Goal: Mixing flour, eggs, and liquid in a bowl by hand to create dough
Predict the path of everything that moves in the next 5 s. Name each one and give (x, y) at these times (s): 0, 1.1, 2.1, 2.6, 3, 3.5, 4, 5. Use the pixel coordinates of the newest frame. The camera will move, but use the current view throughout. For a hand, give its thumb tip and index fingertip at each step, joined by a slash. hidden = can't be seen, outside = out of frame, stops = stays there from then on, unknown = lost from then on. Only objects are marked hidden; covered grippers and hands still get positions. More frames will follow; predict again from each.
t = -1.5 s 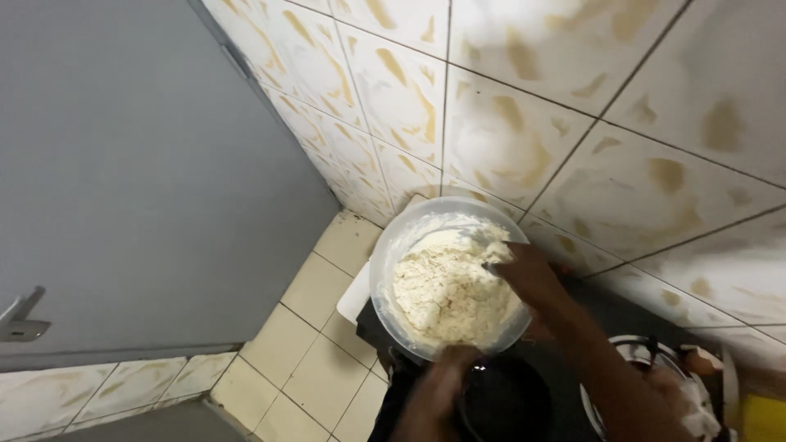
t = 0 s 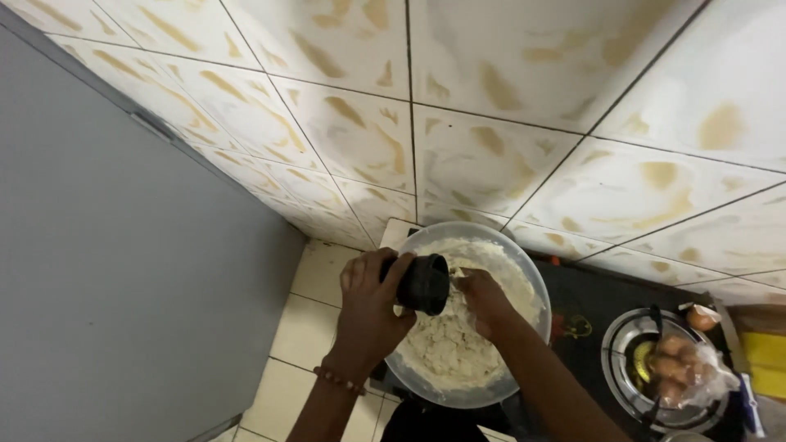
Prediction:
black cup: (420, 284) (424, 280) (447, 261) (437, 258) (430, 269) (447, 255) (580, 231) (606, 274)
pale flour dough: (457, 336) (453, 338) (448, 334) (450, 336) (448, 336) (445, 335) (447, 319) (439, 301)
left hand: (410, 314)/(413, 257) (413, 306)/(415, 248) (430, 286)/(439, 226) (420, 284)/(432, 222) (409, 288)/(431, 238) (430, 282)/(435, 222) (575, 270)/(570, 207) (594, 276)/(591, 251)
right hand: (449, 281)/(445, 282) (430, 289)/(431, 287) (450, 297)/(453, 287) (442, 292)/(447, 281) (448, 284)/(448, 285) (449, 277)/(456, 288) (471, 294)/(469, 290) (497, 301)/(493, 282)

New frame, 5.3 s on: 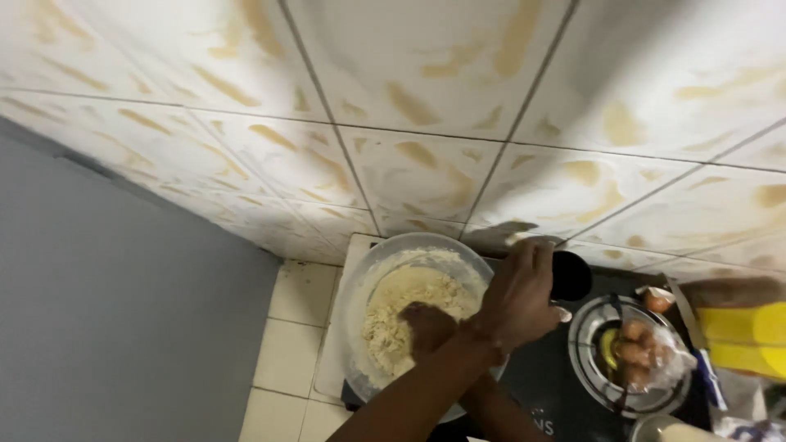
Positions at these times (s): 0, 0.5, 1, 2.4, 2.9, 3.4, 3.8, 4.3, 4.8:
translucent plastic mixing bowl: (421, 325) (432, 332) stops
pale flour dough: (408, 319) (424, 339) (421, 343) (429, 346) (432, 341) (426, 348) (427, 345) (429, 347) (418, 346)
left hand: (560, 312)/(545, 246) (349, 311)/(342, 314) (347, 313)/(359, 314) (348, 310)/(357, 323) (349, 313)/(361, 320) (349, 311)/(347, 338) (348, 311)/(351, 334) (348, 317)/(351, 307) (353, 315)/(364, 319)
right hand: (458, 311)/(450, 286) (434, 330)/(455, 309) (422, 325)/(437, 320) (383, 324)/(391, 299) (411, 296)/(427, 275) (417, 357)/(415, 335) (416, 336)/(419, 326) (438, 321)/(459, 318) (419, 297)/(426, 294)

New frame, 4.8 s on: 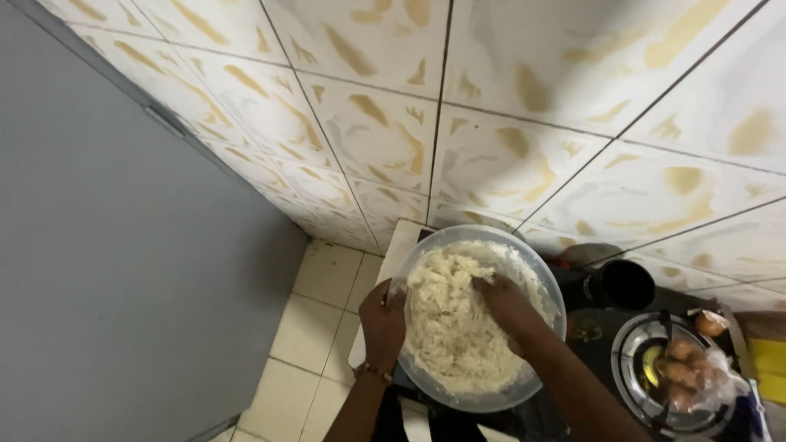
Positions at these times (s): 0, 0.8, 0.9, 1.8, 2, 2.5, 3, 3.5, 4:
left hand: (403, 287)/(411, 293) (403, 289)/(411, 287) (403, 289)/(410, 291) (405, 337)/(401, 315) (420, 350)/(401, 333) (404, 277)/(408, 266) (395, 290)/(402, 279) stops
right hand: (473, 277)/(475, 277) (474, 288)/(484, 259) (450, 280)/(460, 257) (483, 287)/(499, 282) (497, 299)/(490, 261) (492, 312)/(512, 306) (428, 302)/(437, 279) (443, 279)/(467, 261) (460, 337)/(454, 311)

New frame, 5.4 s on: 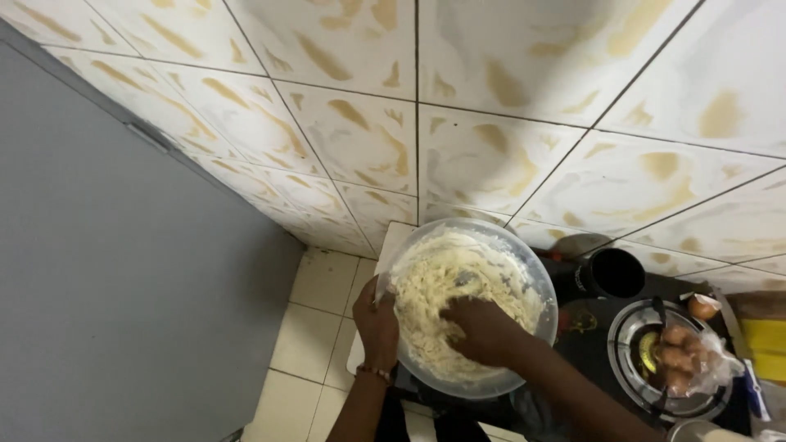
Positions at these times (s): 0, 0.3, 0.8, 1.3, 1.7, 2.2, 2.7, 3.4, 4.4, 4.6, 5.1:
translucent plastic mixing bowl: (469, 308) (470, 308) (468, 308) (471, 306) (469, 303) (475, 306) (477, 305) (474, 303) (469, 301) (470, 301) (466, 292)
pale flour dough: (459, 314) (458, 313) (463, 316) (464, 323) (470, 313) (476, 304) (468, 315) (463, 315) (459, 309) (460, 312) (457, 304)
left hand: (392, 288)/(394, 274) (392, 288)/(393, 275) (391, 284)/(398, 275) (391, 282)/(401, 274) (384, 280)/(401, 279) (379, 276)/(400, 279) (385, 281)/(402, 277) (392, 284)/(392, 271) (390, 298)/(389, 288) (388, 310)/(384, 298) (399, 270)/(400, 251)
right hand: (448, 337)/(439, 310) (436, 327)/(449, 334) (413, 290)/(415, 286) (461, 274)/(467, 245) (411, 291)/(416, 292) (403, 301)/(403, 298) (439, 264)/(443, 263) (460, 286)/(481, 279) (448, 328)/(453, 325) (456, 310)/(456, 296) (473, 286)/(479, 266)

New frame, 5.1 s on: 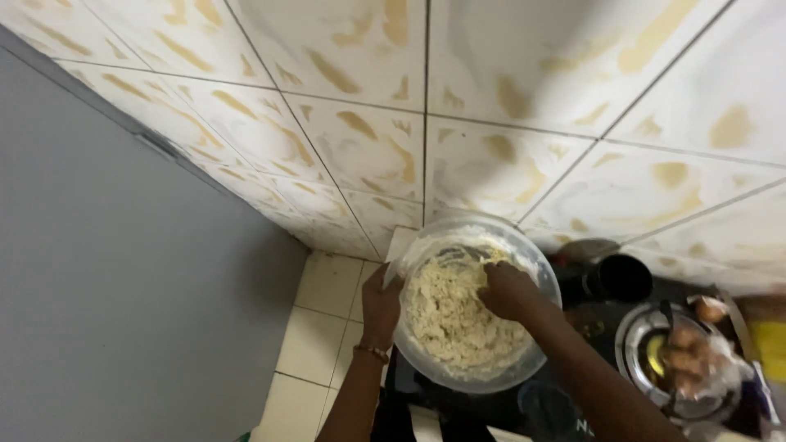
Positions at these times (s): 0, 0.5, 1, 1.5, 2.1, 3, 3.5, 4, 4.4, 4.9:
translucent plastic mixing bowl: (474, 303) (476, 315) (471, 309) (472, 316) (476, 318) (480, 319) stops
pale flour dough: (464, 314) (464, 322) (461, 315) (462, 327) (463, 328) (467, 320) (474, 331) (474, 333) (473, 328) (482, 316)
left hand: (406, 282)/(407, 263) (402, 298)/(407, 290) (397, 306)/(399, 298) (395, 292)/(404, 284) (403, 292)/(412, 305) (404, 295)/(410, 300) (403, 291)/(417, 293) (401, 291)/(413, 302) (404, 292)/(410, 307) (392, 288)/(400, 317)
right hand: (479, 297)/(485, 276) (445, 326)/(456, 296) (455, 324)/(466, 322) (478, 309)/(496, 310) (444, 292)/(456, 290) (452, 336)/(449, 320) (435, 273)/(450, 271) (454, 343)/(447, 324) (483, 316)/(484, 299) (418, 315)/(426, 317)

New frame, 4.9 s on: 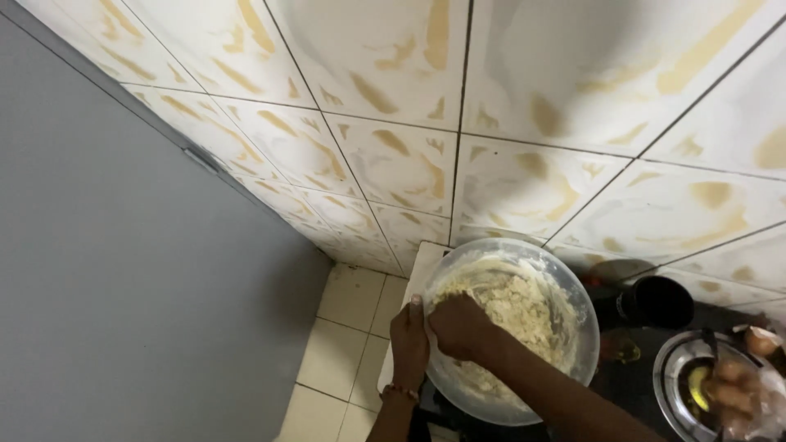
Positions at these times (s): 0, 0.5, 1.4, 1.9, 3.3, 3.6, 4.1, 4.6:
pale flour dough: (507, 329) (503, 329) (499, 342) (501, 342) (496, 350) (498, 345) stops
left hand: (418, 296)/(425, 326) (418, 296)/(420, 327) (418, 295)/(416, 324) (421, 294)/(421, 324) (424, 305)/(421, 296) (430, 356)/(428, 353) (421, 325)/(422, 308) (427, 285)/(432, 273)
right hand: (441, 325)/(450, 328) (446, 308)/(451, 300) (460, 292)/(461, 280) (438, 348)/(445, 336) (491, 312)/(517, 316) (500, 318)/(477, 293) (479, 295)/(481, 290) (425, 336)/(433, 326)

